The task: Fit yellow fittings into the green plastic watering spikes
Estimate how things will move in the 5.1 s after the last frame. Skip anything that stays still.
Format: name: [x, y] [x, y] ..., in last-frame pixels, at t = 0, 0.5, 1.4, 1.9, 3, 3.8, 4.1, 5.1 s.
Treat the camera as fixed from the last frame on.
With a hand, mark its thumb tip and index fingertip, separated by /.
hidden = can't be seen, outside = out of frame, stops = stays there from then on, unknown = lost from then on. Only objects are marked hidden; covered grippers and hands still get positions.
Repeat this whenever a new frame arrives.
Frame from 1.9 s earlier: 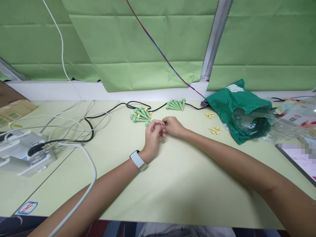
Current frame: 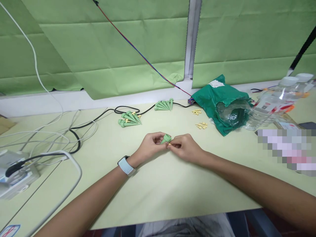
green plastic watering spike: [166, 140] [165, 136] [166, 136] [165, 135] [163, 135] [164, 134] [163, 134] [161, 135]
small yellow valve plug: [169, 144] [168, 141] [169, 142] [170, 140] [170, 139] [170, 139] [173, 138] [199, 124]
left hand: [169, 144]/[170, 143] [169, 140]/[169, 134] [170, 139]/[171, 134] [170, 138]/[170, 135] [168, 136]/[168, 133] [169, 136]/[168, 135] [168, 135]/[168, 134] [166, 134]/[166, 132]
right hand: [170, 146]/[174, 153] [168, 141]/[170, 151] [169, 142]/[171, 148] [169, 141]/[172, 147] [169, 142]/[172, 143] [170, 141]/[171, 140] [172, 141]/[172, 141] [200, 121]/[199, 123]

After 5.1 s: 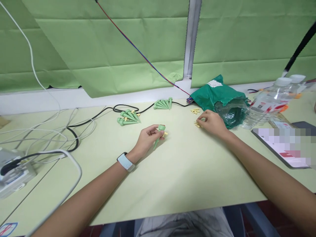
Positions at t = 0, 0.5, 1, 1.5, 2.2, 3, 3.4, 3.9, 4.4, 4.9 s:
green plastic watering spike: [160, 133] [161, 133] [166, 140] [169, 141] [169, 142] [168, 140] [162, 134] [165, 136] [163, 136] [161, 133]
yellow valve fitting: [166, 134] [166, 133] [172, 139] [173, 141] [173, 141] [171, 137] [176, 135] [197, 109] [196, 110] [194, 111]
left hand: [165, 132]/[165, 131] [165, 132]/[165, 131] [171, 140]/[168, 137] [172, 141]/[169, 136] [171, 141]/[169, 137] [169, 139]/[168, 137] [164, 132]/[162, 132] [166, 135]/[164, 132] stops
right hand: [199, 120]/[198, 122] [199, 118]/[197, 120] [169, 141]/[171, 140] [171, 138]/[173, 139] [170, 138]/[173, 140] [173, 140]/[173, 142] [177, 140]/[176, 141] [197, 110]/[196, 109] [197, 108]/[197, 106] [170, 144]/[169, 144]

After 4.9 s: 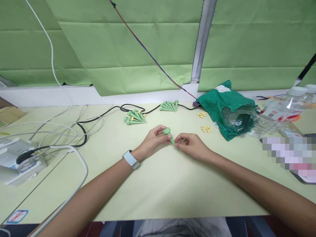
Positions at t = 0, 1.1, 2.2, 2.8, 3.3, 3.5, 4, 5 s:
green plastic watering spike: [169, 135] [158, 108] [161, 108] stops
green plastic watering spike: [142, 116] [142, 116] [172, 136] [170, 139] [175, 136] [174, 135] stops
small yellow valve plug: hidden hidden [176, 134] [173, 137] [173, 142] [174, 142] [174, 140] [174, 138]
yellow valve fitting: hidden hidden [174, 135] [171, 136] [172, 142] hidden hidden [172, 137]
left hand: [172, 136]/[169, 132] [164, 132]/[164, 130] [160, 129]/[161, 127] [171, 135]/[174, 129] [175, 140]/[173, 137] [175, 140]/[172, 134] [175, 139]/[173, 135] [174, 139]/[174, 137]
right hand: [175, 146]/[175, 146] [158, 112]/[158, 112] [181, 145]/[182, 146] [175, 138]/[177, 145] [174, 144]/[175, 150] [175, 143]/[172, 147] [176, 143]/[174, 146] [175, 140]/[172, 142]

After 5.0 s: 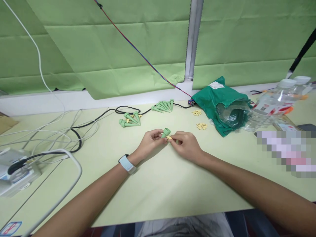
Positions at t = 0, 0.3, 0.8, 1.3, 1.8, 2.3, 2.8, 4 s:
right hand: [171, 140]/[168, 143] [172, 140]/[174, 144] [170, 143]/[173, 149] [170, 141]/[171, 144] [169, 140]/[172, 140] [169, 139]/[171, 138] [171, 137]/[171, 144] [170, 140]/[172, 144]

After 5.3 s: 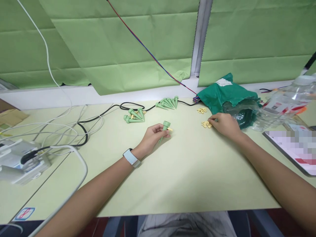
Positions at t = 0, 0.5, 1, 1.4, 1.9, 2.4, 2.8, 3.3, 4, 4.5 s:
green plastic watering spike: [165, 128] [166, 128] [177, 136] [178, 136] [178, 135] [178, 135] [178, 135] [168, 127] [169, 130] [165, 126]
yellow valve fitting: [170, 130] [170, 129] [180, 135] [182, 134] [183, 134] [183, 134] [183, 134] [189, 126] [200, 110] [196, 110]
left hand: [171, 132]/[167, 133] [171, 132]/[170, 130] [179, 140]/[178, 138] [180, 140]/[179, 139] [179, 139]/[179, 139] [179, 138]/[179, 139] [179, 139]/[178, 138] [170, 129]/[169, 129] [173, 132]/[170, 133] [170, 129]/[166, 131]
right hand: [211, 120]/[209, 122] [205, 117]/[203, 119] [179, 134]/[180, 137] [180, 135]/[181, 136] [181, 137]/[180, 137] [183, 137]/[181, 138] [181, 134]/[182, 137] [189, 126]/[187, 127] [204, 109]/[203, 109] [173, 131]/[172, 132]

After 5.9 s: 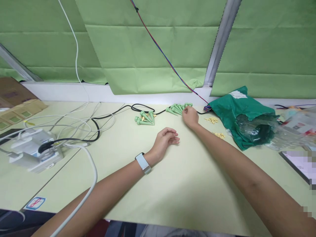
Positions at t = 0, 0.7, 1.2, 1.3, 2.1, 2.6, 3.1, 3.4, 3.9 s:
green plastic watering spike: [151, 117] [158, 119] [179, 133] [182, 133] [188, 145] [178, 141] [182, 137] stops
left hand: [176, 135]/[175, 133] [166, 129]/[165, 125] [175, 128]/[172, 129] [178, 132]/[171, 131] [175, 136]/[176, 133] [182, 134]/[183, 131] [184, 140]/[186, 130] [185, 142]/[185, 142] [184, 144]/[184, 145]
right hand: [184, 111]/[183, 111] [165, 125]/[162, 126] [181, 144]/[179, 144] [181, 146]/[179, 146] [186, 138]/[185, 137] [184, 139]/[184, 139] [184, 140]/[183, 147] [185, 142]/[184, 148] [185, 144]/[186, 152]

